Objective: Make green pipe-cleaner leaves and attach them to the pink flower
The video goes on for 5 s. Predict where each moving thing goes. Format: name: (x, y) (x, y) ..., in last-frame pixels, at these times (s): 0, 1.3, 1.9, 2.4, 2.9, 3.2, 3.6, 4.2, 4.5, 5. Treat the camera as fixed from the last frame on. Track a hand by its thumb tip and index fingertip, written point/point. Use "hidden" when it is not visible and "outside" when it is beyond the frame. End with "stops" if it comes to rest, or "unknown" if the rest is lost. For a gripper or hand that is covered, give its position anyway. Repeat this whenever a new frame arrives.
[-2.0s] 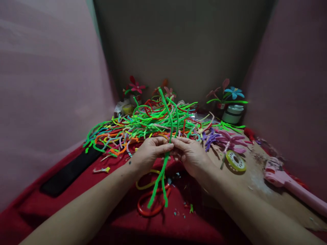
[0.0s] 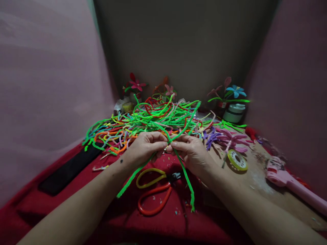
green pipe-cleaner bunch: (170, 142) (171, 141) (171, 141) (171, 142) (175, 140) (174, 140) (174, 143) (175, 146) (177, 145) (167, 149)
left hand: (169, 145)/(168, 147) (168, 144)/(167, 147) (169, 143)/(168, 144) (169, 144)/(169, 147) (171, 144)/(174, 139) (169, 141)/(169, 141) (170, 148)/(174, 146) (176, 148)/(180, 149) (176, 149)/(181, 150) (168, 136)/(166, 138)
right hand: (172, 145)/(172, 142) (174, 143)/(174, 142) (173, 143)/(173, 142) (172, 145)/(172, 144) (177, 143)/(178, 144) (177, 144)/(176, 146) (174, 149)/(174, 154) (173, 165)/(168, 168) (171, 160)/(169, 164) (169, 158)/(158, 153)

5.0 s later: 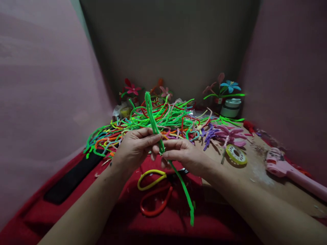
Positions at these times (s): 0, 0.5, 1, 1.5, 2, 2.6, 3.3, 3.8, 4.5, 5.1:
green pipe-cleaner bunch: (162, 150) (163, 147) (166, 137) (169, 128) (167, 124) (158, 128) (156, 125) (157, 126) (154, 125) (152, 127)
left hand: (162, 137)/(161, 139) (162, 133)/(159, 138) (166, 123)/(160, 130) (169, 117)/(166, 122) (168, 113)/(166, 117) (155, 113)/(152, 114) (153, 114)/(151, 114) (154, 116)/(151, 116) (147, 111)/(146, 112) (148, 109)/(146, 111)
right hand: (165, 158)/(155, 155) (168, 152)/(165, 150) (171, 140)/(170, 143) (173, 136)/(175, 139) (172, 137)/(171, 139) (168, 146)/(166, 150) (168, 146)/(165, 149) (169, 141)/(171, 146) (167, 143)/(165, 151) (162, 151)/(161, 161)

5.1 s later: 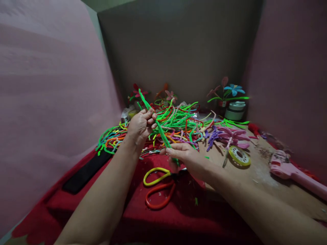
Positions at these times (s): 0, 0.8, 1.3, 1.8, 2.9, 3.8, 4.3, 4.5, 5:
green pipe-cleaner bunch: (158, 126) (175, 132) (194, 132) (194, 143) (177, 129) (179, 132) (177, 135) (177, 137) (172, 137)
left hand: (154, 110)/(152, 111) (177, 120)/(175, 123) (188, 130)/(188, 137) (199, 159)/(196, 166) (180, 128)/(174, 136) (176, 134)/(182, 132) (175, 137)/(175, 140) (173, 139)/(175, 141) (174, 143)/(174, 144)
right hand: (167, 148)/(166, 157) (177, 137)/(175, 139) (194, 121)/(193, 122) (195, 121)/(196, 122) (180, 131)/(183, 137) (181, 135)/(187, 139) (179, 138)/(184, 143) (179, 140)/(183, 144) (179, 145)/(182, 146)

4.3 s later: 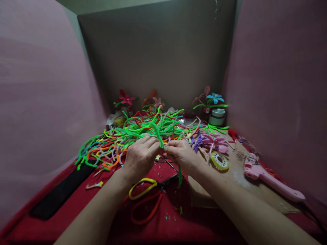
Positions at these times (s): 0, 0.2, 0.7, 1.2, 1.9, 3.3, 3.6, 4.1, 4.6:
green pipe-cleaner bunch: (162, 146) (162, 148) (157, 150) (156, 148) (154, 149) (159, 144) (157, 144) (156, 142) (153, 146)
left hand: (160, 149)/(161, 152) (158, 151)/(161, 153) (159, 156)/(159, 156) (155, 151)/(158, 154) (155, 153)/(156, 154) (157, 147)/(158, 148) (156, 146)/(154, 152) (158, 146)/(156, 149) (151, 145)/(148, 151)
right hand: (164, 150)/(169, 155) (164, 152)/(168, 155) (163, 158)/(166, 159) (160, 156)/(165, 157) (162, 153)/(167, 159) (159, 149)/(164, 151) (158, 149)/(161, 156) (160, 148)/(158, 153) (155, 155)/(157, 162)

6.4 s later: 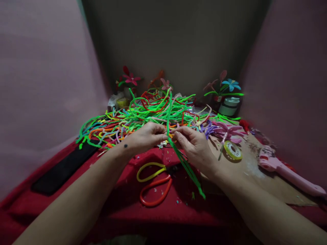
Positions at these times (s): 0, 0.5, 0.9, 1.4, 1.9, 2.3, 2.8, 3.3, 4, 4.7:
green pipe-cleaner bunch: (169, 138) (178, 159) (176, 160) (182, 160) (179, 156) (180, 156) (180, 158) (176, 148) (170, 146) (167, 143)
left hand: (171, 139)/(165, 143) (173, 140)/(167, 145) (170, 138)/(167, 141) (170, 137)/(169, 139) (171, 133)/(168, 134) (170, 129)/(169, 128) (171, 130)/(167, 139) (169, 125)/(167, 130) (167, 124)/(161, 129) (160, 121)/(156, 126)
right hand: (174, 136)/(170, 137) (175, 138)/(172, 142) (171, 141)/(174, 146) (173, 140)/(175, 146) (171, 138)/(169, 140) (170, 143)/(167, 144) (167, 147)/(167, 148) (170, 147)/(169, 149) (168, 151)/(167, 155) (167, 151)/(167, 154)

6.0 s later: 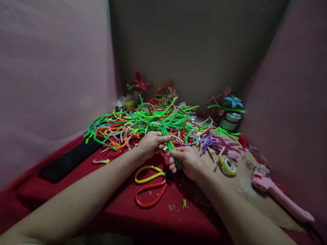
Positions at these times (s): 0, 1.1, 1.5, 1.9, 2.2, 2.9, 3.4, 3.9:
green pipe-cleaner bunch: (170, 146) (175, 155) (176, 156) (171, 143) (171, 143) (176, 144) (158, 147) (156, 144)
left hand: (173, 137)/(163, 140) (174, 153)/(173, 158) (173, 151)/(171, 157) (170, 142)/(170, 145) (169, 143)/(170, 145) (174, 145)/(175, 148) (172, 147)/(171, 150) (170, 149)/(170, 153)
right hand: (170, 153)/(167, 156) (173, 158)/(174, 160) (174, 153)/(175, 160) (184, 134)/(183, 137) (175, 144)/(175, 146) (176, 147)/(177, 146) (174, 149)/(178, 151) (179, 151)/(174, 153)

